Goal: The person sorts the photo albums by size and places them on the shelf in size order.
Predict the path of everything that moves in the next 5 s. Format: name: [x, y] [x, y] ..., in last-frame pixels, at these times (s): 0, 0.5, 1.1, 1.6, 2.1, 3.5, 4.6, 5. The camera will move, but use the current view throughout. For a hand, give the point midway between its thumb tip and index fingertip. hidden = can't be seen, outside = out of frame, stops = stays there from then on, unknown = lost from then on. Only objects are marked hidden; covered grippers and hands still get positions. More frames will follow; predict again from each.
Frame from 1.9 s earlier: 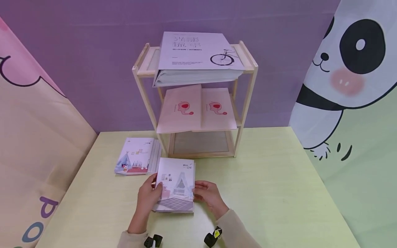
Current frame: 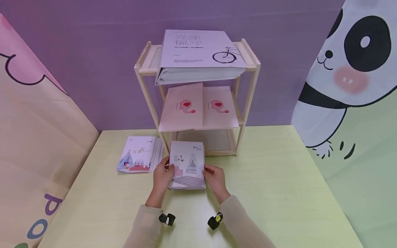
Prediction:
stack of small albums with gray tent cover: [187, 165] [190, 156] [192, 149] [191, 144] stops
left hand: [167, 159] [170, 151] [175, 144] [174, 139] [176, 134] stops
right hand: [198, 167] [200, 159] [201, 151] [199, 146] [199, 143] [197, 138] [194, 142] [192, 141]

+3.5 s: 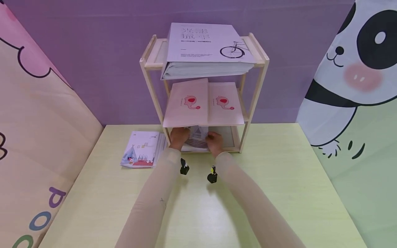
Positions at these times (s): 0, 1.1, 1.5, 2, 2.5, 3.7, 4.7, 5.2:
right hand: [200, 135] [197, 138] [196, 138] [195, 137] [194, 137] [195, 138] [197, 141] [197, 145]

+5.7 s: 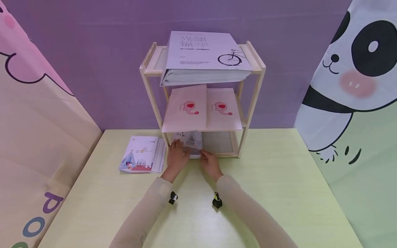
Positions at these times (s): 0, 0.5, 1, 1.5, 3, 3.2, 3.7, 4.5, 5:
left hand: [179, 146] [176, 150] [173, 154] [166, 158] [140, 157] [135, 156] [129, 152] [122, 156] [123, 156]
right hand: [195, 152] [196, 155] [199, 159] [198, 163] [177, 167] [175, 166] [169, 165] [160, 166] [159, 166]

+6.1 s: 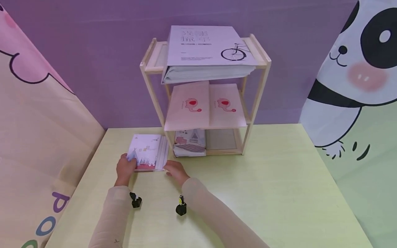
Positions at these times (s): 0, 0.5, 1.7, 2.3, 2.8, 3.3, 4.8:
stack of small albums with blue tent and pink cover: [147, 152] [147, 152] [148, 158] [148, 161] [147, 164] [146, 168] [158, 179]
left hand: [126, 156] [127, 157] [127, 163] [127, 167] [125, 169] [124, 173] [136, 185]
right hand: [159, 164] [162, 164] [162, 166] [163, 170] [161, 173] [160, 179] [174, 190]

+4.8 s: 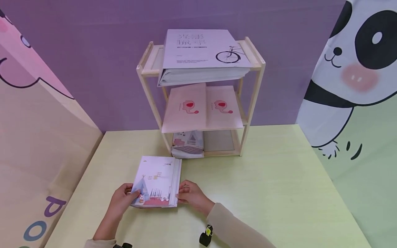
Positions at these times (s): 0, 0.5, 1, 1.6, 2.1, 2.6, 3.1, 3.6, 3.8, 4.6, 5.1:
stack of small albums with blue tent and pink cover: [156, 181] [167, 182] [177, 182] [187, 181] [194, 177] [203, 172] [206, 165] [208, 158] [209, 155] [211, 148] [212, 146]
left hand: [134, 187] [146, 187] [154, 188] [163, 186] [171, 181] [179, 176] [183, 169] [185, 162] [187, 159] [189, 154] [190, 151]
right hand: [172, 192] [183, 193] [192, 194] [202, 193] [209, 189] [216, 183] [221, 175] [222, 166] [223, 163] [225, 156] [226, 155]

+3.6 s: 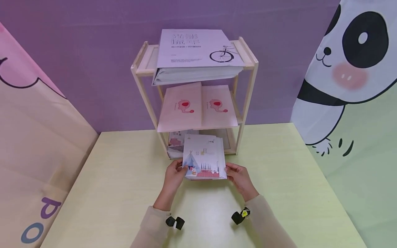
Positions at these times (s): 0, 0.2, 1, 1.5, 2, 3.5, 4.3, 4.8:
stack of small albums with blue tent and pink cover: [204, 157] [205, 154] [207, 147] [208, 146] [210, 143] [210, 140] stops
left hand: [181, 161] [183, 159] [185, 153] [186, 151] [188, 148] [190, 140] [192, 139] [193, 139]
right hand: [218, 165] [219, 162] [221, 155] [222, 154] [223, 151] [218, 146] [216, 144] [217, 140]

